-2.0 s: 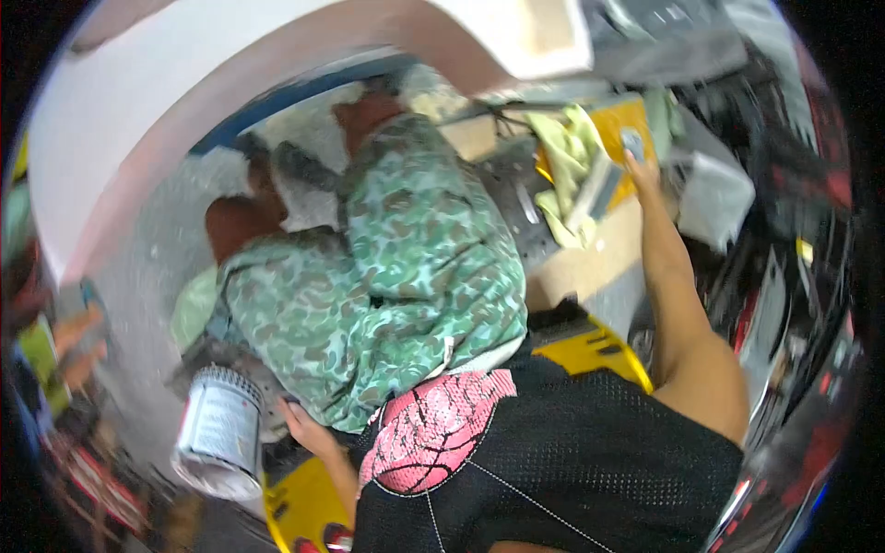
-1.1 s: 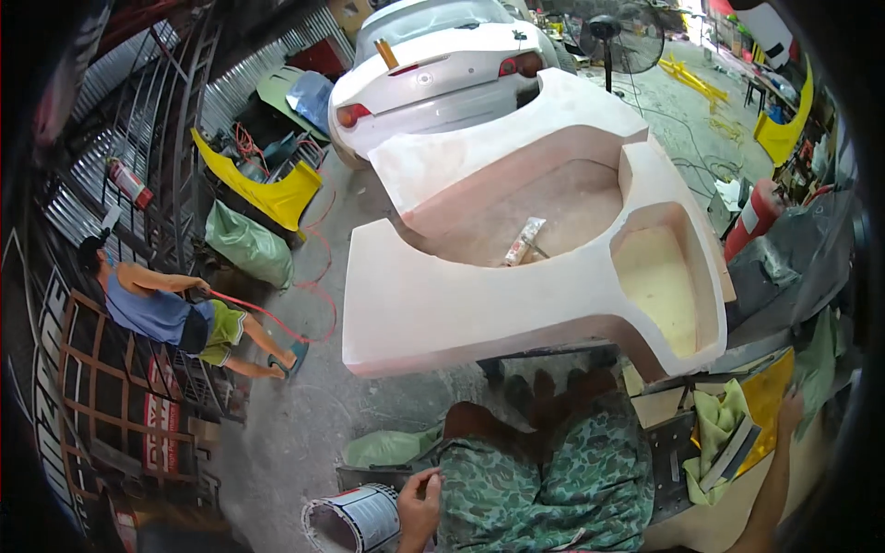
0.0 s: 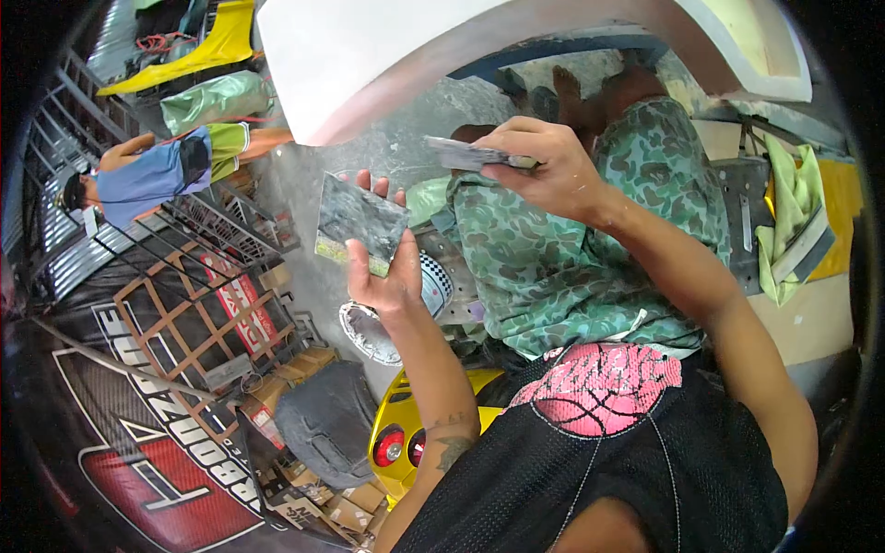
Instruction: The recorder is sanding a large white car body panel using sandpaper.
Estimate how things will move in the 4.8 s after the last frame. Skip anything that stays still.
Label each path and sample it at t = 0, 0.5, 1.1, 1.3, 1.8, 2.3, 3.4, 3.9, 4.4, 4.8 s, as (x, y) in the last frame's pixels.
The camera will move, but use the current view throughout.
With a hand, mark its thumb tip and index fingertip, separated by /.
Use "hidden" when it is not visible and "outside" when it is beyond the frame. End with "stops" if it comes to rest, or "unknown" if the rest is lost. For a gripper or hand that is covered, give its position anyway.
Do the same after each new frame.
metal putty scraper with pale residue: (477, 155) (472, 194) (493, 116) (486, 138) (489, 214) (498, 119) (469, 178) (517, 112) (538, 113) (545, 122)
dark metal putty scraper: (359, 224) (435, 177) (410, 209) (491, 216) (435, 180) (398, 192) (399, 173) (397, 196) (508, 122) (517, 130)
left hand: (348, 241)/(343, 183) (476, 221)/(443, 135) (406, 229)/(402, 195) (479, 225)/(496, 201) (437, 202)/(457, 180) (400, 204)/(395, 198) (433, 192)/(416, 182) (407, 213)/(386, 199) (531, 166)/(501, 102) (542, 160)/(504, 97)
right hand: (493, 172)/(476, 142) (491, 212)/(464, 171) (505, 107)/(496, 102) (490, 111)/(472, 121) (481, 196)/(487, 192) (504, 143)/(503, 111) (488, 199)/(463, 172) (530, 123)/(498, 81) (529, 122)/(497, 76) (551, 81)/(493, 78)

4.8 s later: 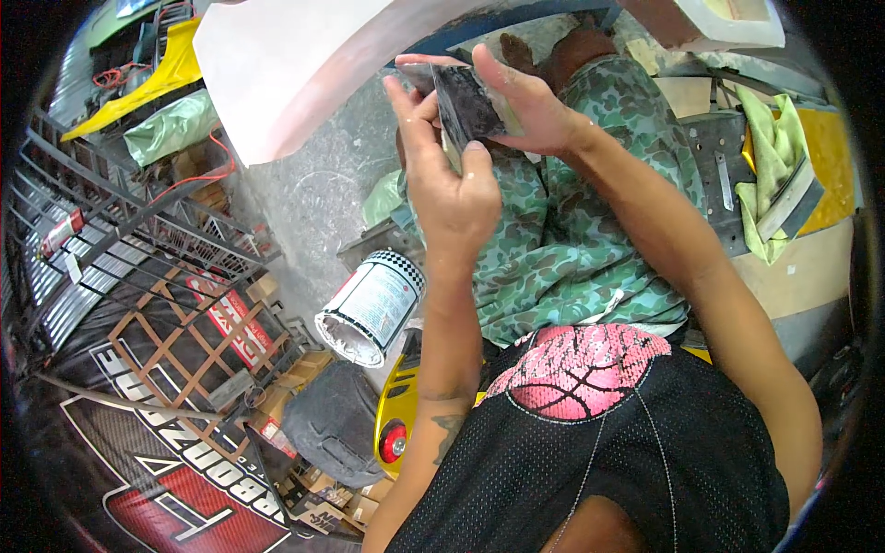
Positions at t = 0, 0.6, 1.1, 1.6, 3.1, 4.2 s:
metal putty scraper with pale residue: (478, 102) (467, 100) (471, 107) (474, 115) hidden (469, 137)
dark metal putty scraper: (447, 118) (446, 101) (446, 103) (446, 117) (436, 166) hidden
left hand: (478, 145)/(428, 84) (480, 122)/(447, 81) (477, 115)/(429, 83) (466, 140)/(432, 90) (426, 123)/(435, 85) (411, 143)/(468, 70)
right hand: (477, 58)/(418, 66) (460, 66)/(408, 85) (452, 88)/(407, 93) (462, 71)/(408, 89) (423, 105)/(434, 67) (685, 179)/(705, 146)

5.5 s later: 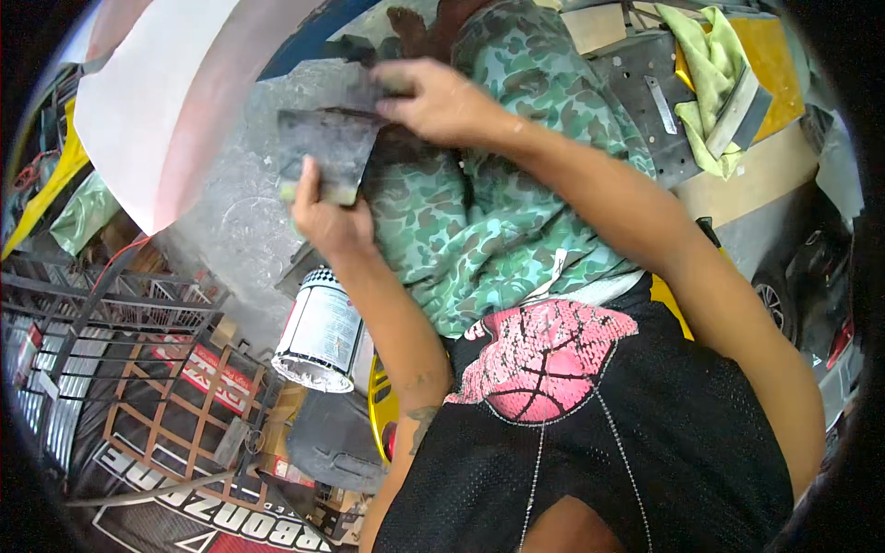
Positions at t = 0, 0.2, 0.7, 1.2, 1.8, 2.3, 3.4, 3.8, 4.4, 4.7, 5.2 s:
metal putty scraper with pale residue: (368, 88) (357, 99) (357, 184) (369, 244) (378, 280) (393, 286) (418, 290) (411, 301) (413, 304) (413, 302) (411, 290)
dark metal putty scraper: (326, 153) (318, 216) (265, 214) (300, 230) (317, 287) (348, 302) (321, 273) (313, 279) (316, 280) (323, 279) (297, 271)
left hand: (302, 171)/(305, 144) (290, 233)/(298, 208) (281, 218)/(283, 185) (297, 223)/(328, 172) (259, 264)/(321, 197) (332, 252)/(367, 190) (289, 259)/(280, 217) (259, 267)/(279, 224) (276, 262)/(282, 229) (292, 264)/(280, 228) (261, 280)/(246, 238)
right hand: (369, 122)/(354, 98) (365, 79)/(348, 87) (363, 177)/(351, 164) (403, 251)/(371, 270) (409, 289)/(384, 306) (428, 299)/(403, 310) (444, 311)/(416, 327) (444, 322)/(411, 330) (446, 310)/(412, 343) (443, 312)/(413, 343) (440, 303)/(401, 331)

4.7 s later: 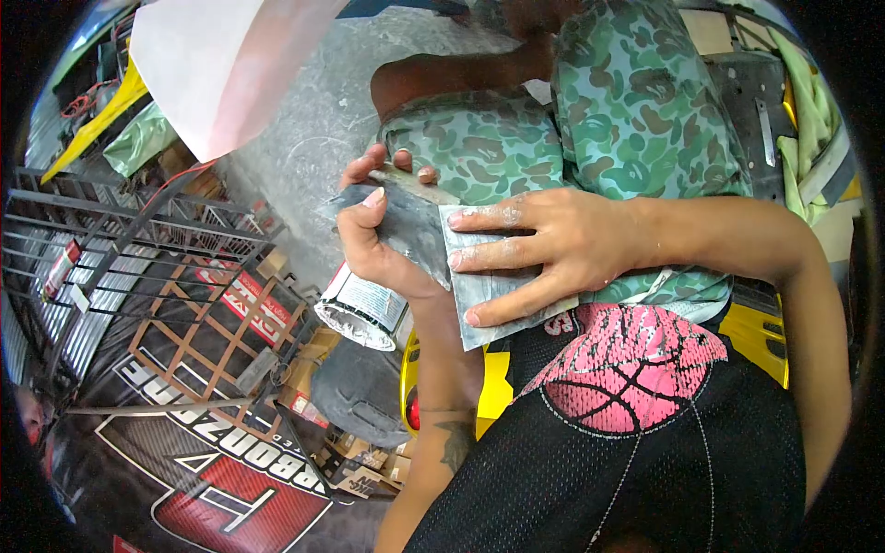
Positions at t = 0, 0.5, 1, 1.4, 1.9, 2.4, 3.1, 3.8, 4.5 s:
metal putty scraper with pale residue: (499, 274) (501, 260) (491, 262) (500, 258) (500, 255) (491, 244) (468, 252) (480, 214) (483, 120)
dark metal putty scraper: (401, 224) (373, 210) (393, 205) (417, 206) (394, 205) (409, 186) (401, 231) (457, 225) (508, 220)
left hand: (369, 200)/(362, 157) (328, 212)/(319, 161) (365, 215)/(355, 130) (400, 188)/(395, 128) (375, 197)/(344, 142) (389, 189)/(384, 134) (365, 217)/(420, 188) (397, 158)/(452, 117) (466, 128)/(535, 113)
right hand: (528, 292)/(488, 319) (528, 281)/(480, 304) (518, 284)/(470, 304) (525, 283)/(479, 301) (519, 289)/(474, 302) (513, 268)/(459, 285) (489, 250)/(431, 273) (499, 238)/(446, 251) (487, 105)/(483, 81)

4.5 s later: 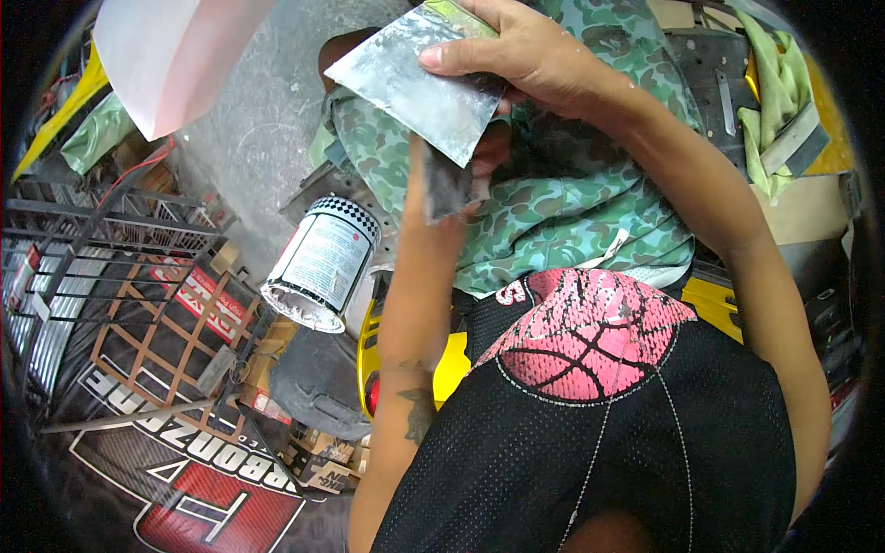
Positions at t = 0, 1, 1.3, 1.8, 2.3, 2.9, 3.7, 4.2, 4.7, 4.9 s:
metal putty scraper with pale residue: (422, 77) (381, 72) (453, 12) (433, 49) (427, 83) (442, 65) hidden hidden (541, 12) hidden
dark metal putty scraper: (451, 182) (326, 104) (331, 113) (361, 119) (262, 133) (404, 83) (483, 32) (525, 12) (499, 14) (461, 16)
left hand: (406, 89)/(478, 71) (330, 108)/(301, 124) (299, 133)/(280, 132) (319, 115)/(307, 112) (228, 149)/(220, 144) (408, 92)/(372, 62) outside outside outside outside
right hand: (425, 60)/(424, 40) (449, 97)/(376, 74) (469, 6)/outside (467, 56)/(380, 20) (452, 99)/(386, 70) (437, 60)/(398, 18) outside outside outside outside/(395, 1)

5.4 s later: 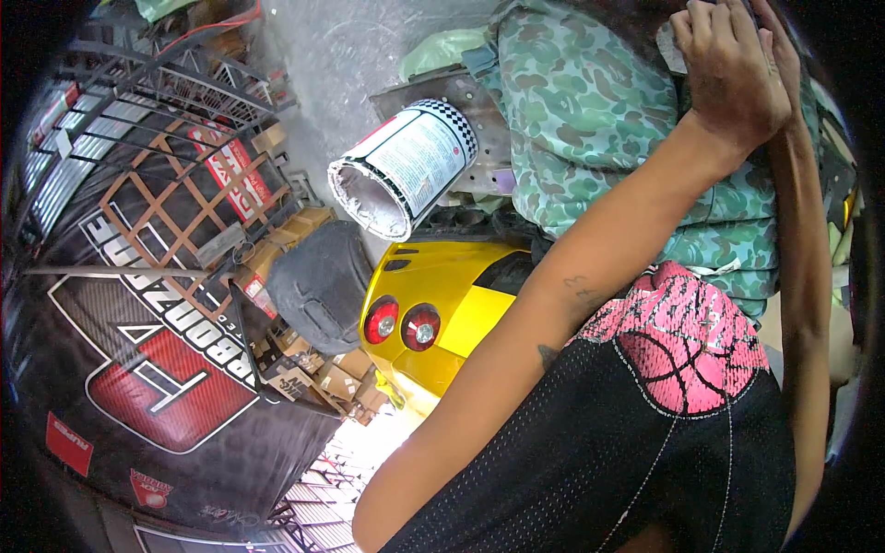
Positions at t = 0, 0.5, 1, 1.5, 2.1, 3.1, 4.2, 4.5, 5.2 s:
metal putty scraper with pale residue: hidden hidden outside (724, 25) (624, 100) (649, 11) (628, 15) (627, 13) (622, 10)
dark metal putty scraper: (673, 46) (636, 30) (597, 18) (559, 10) (532, 51) (600, 45) (602, 40) stops
left hand: (769, 35)/outside (753, 22)/outside outside outside outside outside/(654, 15) outside outside outside
right hand: outside outside (709, 3)/outside (736, 9)/outside (614, 172)/(575, 141) (649, 83)/(614, 50) (642, 33)/outside (643, 35)/outside (632, 32)/outside

